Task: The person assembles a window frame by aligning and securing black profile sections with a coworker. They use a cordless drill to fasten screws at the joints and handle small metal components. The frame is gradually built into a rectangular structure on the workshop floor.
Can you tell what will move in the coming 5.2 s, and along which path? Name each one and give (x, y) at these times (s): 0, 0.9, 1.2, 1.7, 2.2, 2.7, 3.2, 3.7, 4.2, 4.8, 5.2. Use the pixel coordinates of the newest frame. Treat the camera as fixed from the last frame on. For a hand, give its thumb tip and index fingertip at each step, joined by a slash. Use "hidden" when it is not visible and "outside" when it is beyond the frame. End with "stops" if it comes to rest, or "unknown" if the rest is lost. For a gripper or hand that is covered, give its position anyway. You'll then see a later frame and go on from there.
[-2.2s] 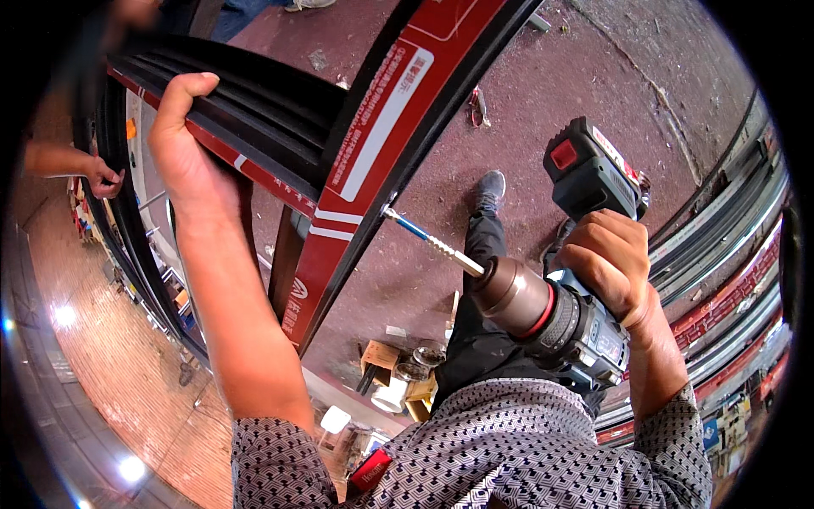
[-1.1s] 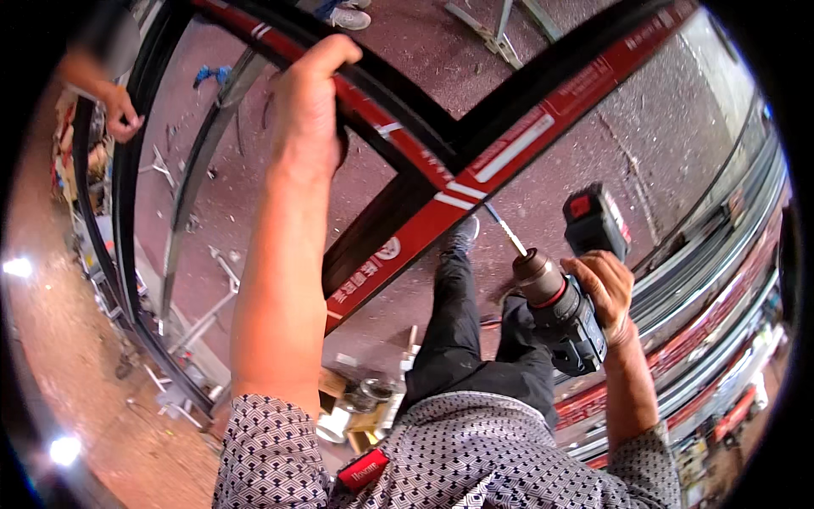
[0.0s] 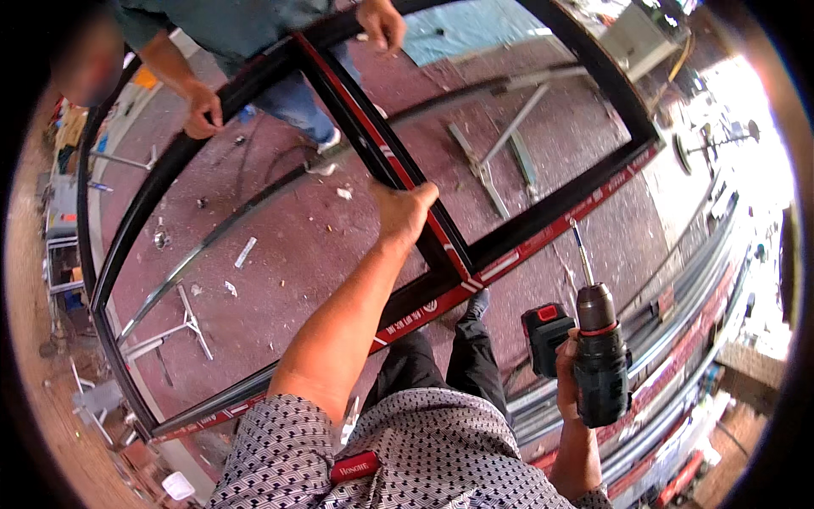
cordless drill: (593, 359) (528, 83) (460, 13) outside stops
left hand: (429, 184)/(396, 172) (377, 311)/(361, 305) (378, 307)/(368, 303) (292, 348)/(288, 344) (284, 351)/(283, 351) (285, 352)/(284, 350) (285, 352)/(281, 350) (282, 354)/(281, 355) (317, 336)/(316, 341) (314, 337)/(314, 341) (312, 332)/(313, 338)
right hand: (563, 348)/(570, 334) (500, 83)/(498, 74) (434, 38)/(437, 15) (541, 186)/(544, 179) (543, 187)/(549, 191) (544, 188)/(550, 193) (540, 187)/(549, 192) (534, 201)/(545, 205) (527, 214)/(539, 215) (525, 221)/(535, 221) (526, 214)/(537, 215)

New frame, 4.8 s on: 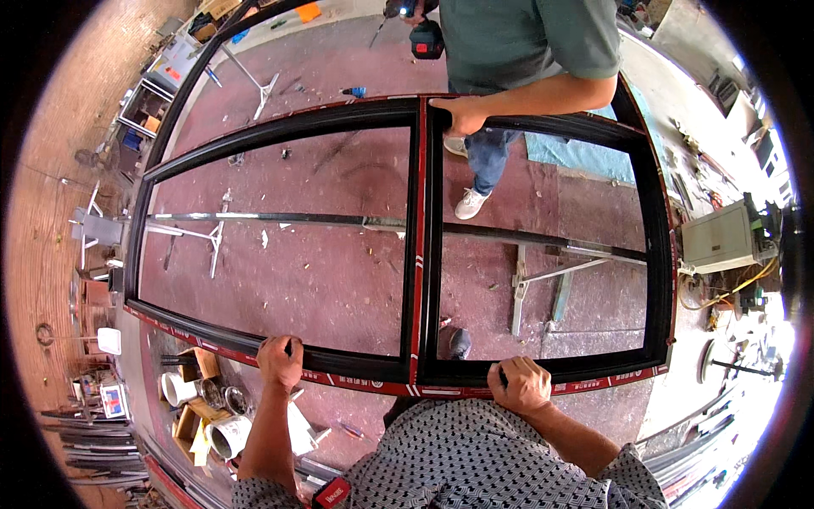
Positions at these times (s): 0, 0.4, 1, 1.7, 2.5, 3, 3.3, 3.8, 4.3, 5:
left hand: (295, 340)/(294, 342) (296, 336)/(295, 339) (298, 330)/(291, 330) (285, 311)/(284, 302) (289, 328)/(286, 320) outside unknown
right hand: (495, 368)/(504, 372) (499, 364)/(509, 368) (496, 357)/(508, 359) (491, 350)/(501, 351) (496, 354)/(507, 352) (504, 355)/(514, 357) (506, 353)/(516, 355) (508, 361)/(521, 362) (514, 358)/(522, 364) (508, 355)/(515, 359)

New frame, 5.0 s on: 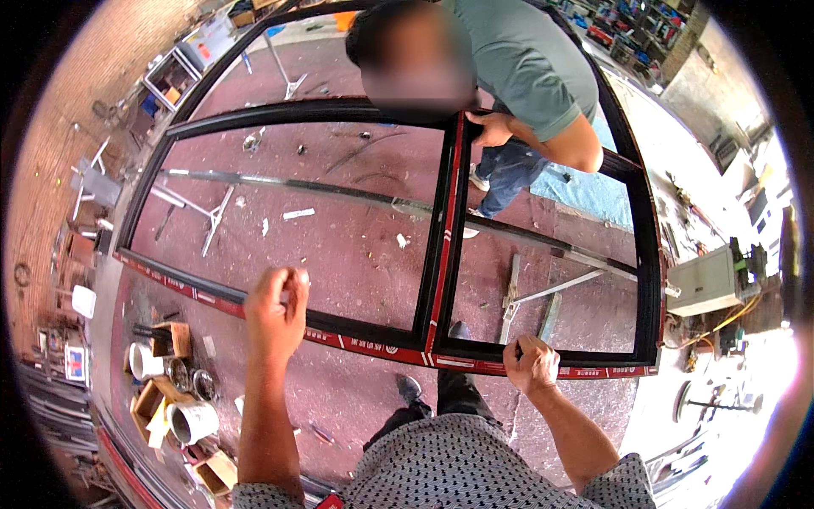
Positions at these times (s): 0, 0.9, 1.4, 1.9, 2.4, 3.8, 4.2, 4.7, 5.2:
left hand: (300, 279)/(293, 280) (320, 305)/(311, 307) (319, 305)/(310, 306) (318, 304)/(310, 306) (318, 305)/(310, 305) (317, 305)/(310, 305) (318, 305)/(311, 306) (326, 305)/(316, 305) (325, 303)/(316, 302)

